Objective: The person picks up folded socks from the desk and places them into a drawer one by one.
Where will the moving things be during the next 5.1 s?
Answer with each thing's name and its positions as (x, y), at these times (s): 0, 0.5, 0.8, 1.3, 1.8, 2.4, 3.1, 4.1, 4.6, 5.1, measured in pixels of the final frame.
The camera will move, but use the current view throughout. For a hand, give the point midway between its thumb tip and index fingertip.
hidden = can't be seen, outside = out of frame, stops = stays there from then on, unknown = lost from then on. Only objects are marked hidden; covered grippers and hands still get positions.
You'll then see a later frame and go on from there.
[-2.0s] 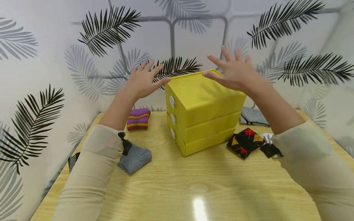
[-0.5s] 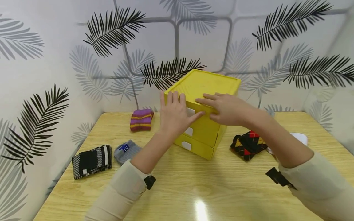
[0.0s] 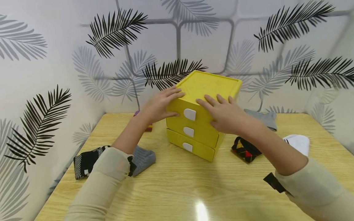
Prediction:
yellow three-drawer cabinet: (202, 109) (203, 108) (203, 106) (207, 101) (208, 100) (200, 94) stops
yellow drawer with white handle: (190, 114) (197, 114) (204, 114) (209, 108) (208, 106) (208, 107) (208, 107) (208, 107) (209, 110) (210, 114)
yellow drawer with white handle: (190, 131) (195, 131) (201, 131) (207, 125) (206, 124) (201, 124) stops
left hand: (182, 105) (186, 107) (190, 108) (196, 104) (195, 103) (193, 87) (187, 81) unknown
right hand: (203, 110) (209, 108) (214, 105) (218, 100) unknown

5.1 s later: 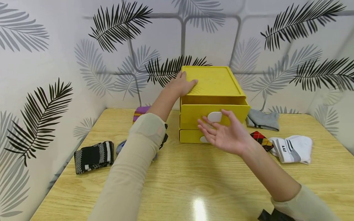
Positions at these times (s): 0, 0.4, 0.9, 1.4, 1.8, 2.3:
yellow drawer with white handle: (214, 113) (215, 117) (216, 122) (217, 126) (218, 129) (219, 133)
right hand: (209, 112) (211, 118) (212, 128) (214, 136) (217, 142) (216, 149)

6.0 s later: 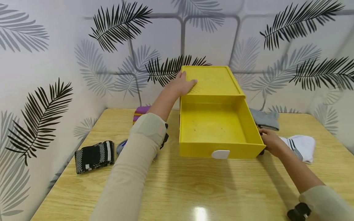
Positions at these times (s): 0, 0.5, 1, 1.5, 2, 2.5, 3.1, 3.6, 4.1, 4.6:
black, red and yellow argyle socks: hidden (263, 141) (263, 130) (270, 116) (277, 103) (274, 94) (238, 103) (213, 115) (200, 122) (201, 125)

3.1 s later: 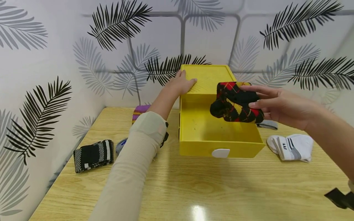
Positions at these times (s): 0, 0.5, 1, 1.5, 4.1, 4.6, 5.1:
black, red and yellow argyle socks: (237, 103) (213, 114) (200, 121) (201, 124) stops
right hand: (242, 97) (215, 108) (205, 117) (204, 121) unknown

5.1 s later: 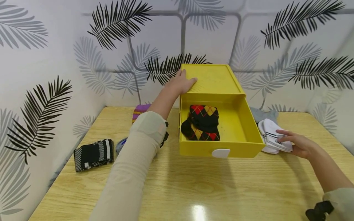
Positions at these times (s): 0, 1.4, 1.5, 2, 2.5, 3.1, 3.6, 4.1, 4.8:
white socks with black stripes: hidden (282, 129) (282, 128) (285, 115) (285, 104) (265, 105) (241, 113) (232, 119) (222, 120)

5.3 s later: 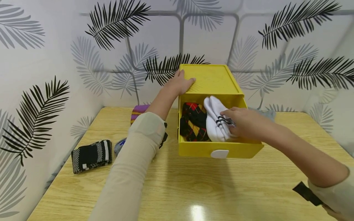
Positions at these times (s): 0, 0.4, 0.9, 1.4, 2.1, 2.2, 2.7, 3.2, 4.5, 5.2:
yellow drawer with white handle: (220, 144) (220, 144) (220, 144) (220, 144) (219, 133) (219, 131) (214, 120) (212, 110) (210, 103) (210, 103)
yellow drawer with white handle: hidden hidden hidden hidden hidden hidden hidden (195, 124) (206, 120) (206, 123)
right hand: (221, 121) (224, 120) (212, 160) (211, 150) (209, 139) (208, 137) (204, 123) (202, 111) (198, 120) (200, 123)

